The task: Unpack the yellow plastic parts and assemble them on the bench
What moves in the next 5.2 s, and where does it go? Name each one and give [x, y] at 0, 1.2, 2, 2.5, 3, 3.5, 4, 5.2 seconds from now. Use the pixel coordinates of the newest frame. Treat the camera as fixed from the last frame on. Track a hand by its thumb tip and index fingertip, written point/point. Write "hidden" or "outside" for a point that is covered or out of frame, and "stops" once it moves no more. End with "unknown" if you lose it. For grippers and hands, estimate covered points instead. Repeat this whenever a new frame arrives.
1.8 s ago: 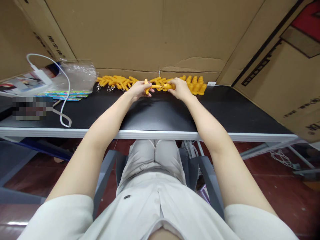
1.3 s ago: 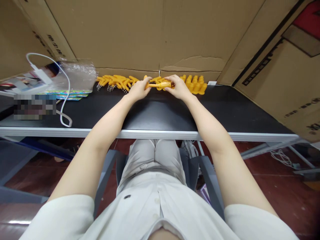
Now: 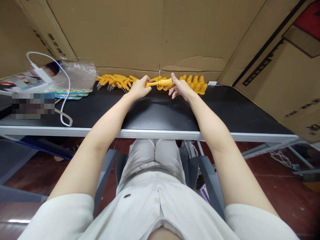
yellow T-handle corkscrew: [150, 84] [149, 84] [149, 84] [149, 84] [154, 71] [153, 78] [152, 79] [150, 79]
yellow plastic sleeve: [165, 83] [164, 83] [164, 83] [163, 83] [165, 73] [154, 83] [154, 84] [152, 87]
left hand: [148, 89]/[150, 83] [147, 90]/[150, 82] [150, 88]/[149, 82] [149, 89]/[150, 82] [140, 90]/[138, 79] [139, 90]/[142, 86] [139, 89]/[140, 86] [136, 88]/[140, 85]
right hand: [166, 72]/[165, 86] [163, 77]/[167, 85] [164, 70]/[167, 87] [163, 72]/[167, 84] [158, 74]/[161, 70] [154, 86]/[152, 84] [155, 86]/[152, 84] [176, 79]/[178, 77]

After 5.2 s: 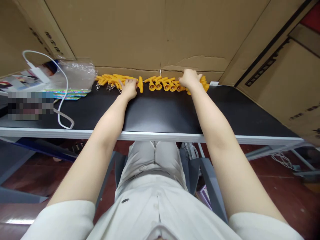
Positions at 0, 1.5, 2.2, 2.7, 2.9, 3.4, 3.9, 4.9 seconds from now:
yellow T-handle corkscrew: [139, 84] [140, 77] [142, 76] [148, 83] [147, 82] [146, 79] [147, 83] [148, 83]
yellow plastic sleeve: [189, 87] [166, 91] [162, 90] [165, 86] [163, 83] stops
left hand: [135, 88]/[140, 85] [144, 74]/[142, 74] [148, 70]/[146, 72] [154, 87]/[147, 74] [150, 88]/[151, 75] [147, 85]/[148, 74] [148, 88]/[148, 78] [147, 87]/[148, 80]
right hand: [176, 79]/[179, 77] [165, 96]/[164, 92] [160, 95]/[160, 92] [163, 90]/[162, 86] [162, 88]/[160, 81] [163, 88]/[163, 77] [161, 86]/[163, 81] [160, 79]/[168, 85]

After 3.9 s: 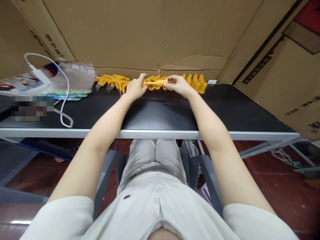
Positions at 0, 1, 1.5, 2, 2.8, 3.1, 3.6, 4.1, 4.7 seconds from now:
yellow T-handle corkscrew: [146, 83] [147, 83] [147, 82] [148, 82] [147, 83] [148, 83] [148, 76] [145, 69] [145, 78]
yellow plastic sleeve: [161, 83] [161, 82] [162, 82] [162, 82] [162, 82] [162, 83] [163, 75] [147, 75] [146, 83]
left hand: [147, 88]/[147, 78] [146, 86]/[147, 80] [145, 87]/[147, 80] [147, 87]/[148, 79] [150, 88]/[148, 82] [149, 88]/[149, 82] [147, 85]/[145, 66] [135, 91]/[136, 87] [130, 84]/[132, 83]
right hand: [160, 85]/[162, 80] [159, 78]/[166, 84] [160, 76]/[164, 82] [162, 70]/[165, 86] [159, 79]/[164, 82] [161, 84]/[166, 84] [162, 72]/[167, 73] [148, 79]/[141, 71] [148, 86]/[144, 79]

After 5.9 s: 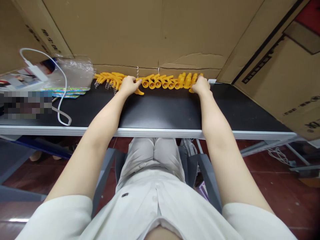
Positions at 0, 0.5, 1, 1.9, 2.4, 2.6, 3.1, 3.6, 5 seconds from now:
yellow T-handle corkscrew: [138, 89] [138, 88] [137, 81] [145, 84] [146, 82] stops
yellow plastic sleeve: [194, 87] [190, 91] [187, 87] [169, 85] [164, 81] stops
left hand: [140, 81]/[136, 85] [140, 89]/[139, 90] [140, 83]/[138, 82] [145, 88]/[147, 83] [146, 85]/[148, 81] [147, 85]/[148, 80] [145, 84]/[147, 80] [146, 84]/[148, 79] [149, 84]/[148, 79]
right hand: [193, 84]/[194, 80] [186, 91]/[191, 86] [184, 90]/[187, 80] [167, 90]/[166, 84] [162, 85]/[164, 79] [160, 74]/[167, 85] [163, 77]/[168, 82] [160, 76]/[166, 82] [164, 80]/[166, 77]

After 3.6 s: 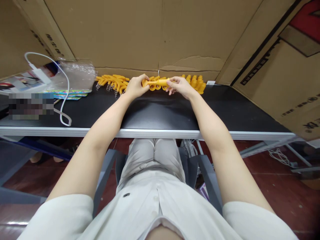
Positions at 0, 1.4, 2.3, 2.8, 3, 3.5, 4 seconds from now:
yellow T-handle corkscrew: [146, 83] [147, 83] [177, 66] [175, 78] stops
yellow plastic sleeve: [162, 82] [163, 81] [181, 76] [178, 84] stops
left hand: [146, 86]/[148, 82] [150, 86]/[148, 82] [143, 89]/[145, 82] [144, 90]/[146, 88] [144, 90]/[146, 88] [145, 90]/[147, 90] [130, 89]/[128, 84]
right hand: [160, 78]/[166, 84] [164, 82]/[166, 79] [181, 80]/[177, 71] [177, 85]/[173, 78] [176, 83]/[175, 74] [193, 92]/[201, 90] [195, 92]/[201, 90]

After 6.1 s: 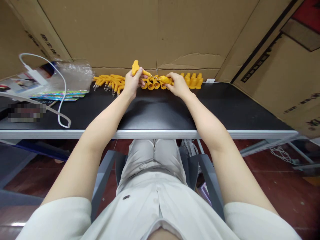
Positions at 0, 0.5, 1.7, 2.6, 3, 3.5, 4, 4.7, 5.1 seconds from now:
yellow T-handle corkscrew: [138, 69] [140, 71] [146, 79] [142, 79] [142, 80] [144, 82] stops
yellow plastic sleeve: [166, 80] [164, 80] [162, 80] stops
left hand: [145, 62]/[144, 70] [146, 66]/[145, 73] [150, 80]/[148, 72] [142, 85]/[144, 77] [143, 86]/[145, 77] [145, 88]/[146, 79] [149, 86]/[147, 76] stops
right hand: [164, 85]/[162, 79] [161, 84]/[160, 79] [158, 85]/[158, 77] [158, 74]/[163, 82] [157, 82]/[161, 80] [157, 73]/[165, 85] [163, 67]/[162, 83] [156, 80]/[163, 79] [157, 71]/[165, 84]

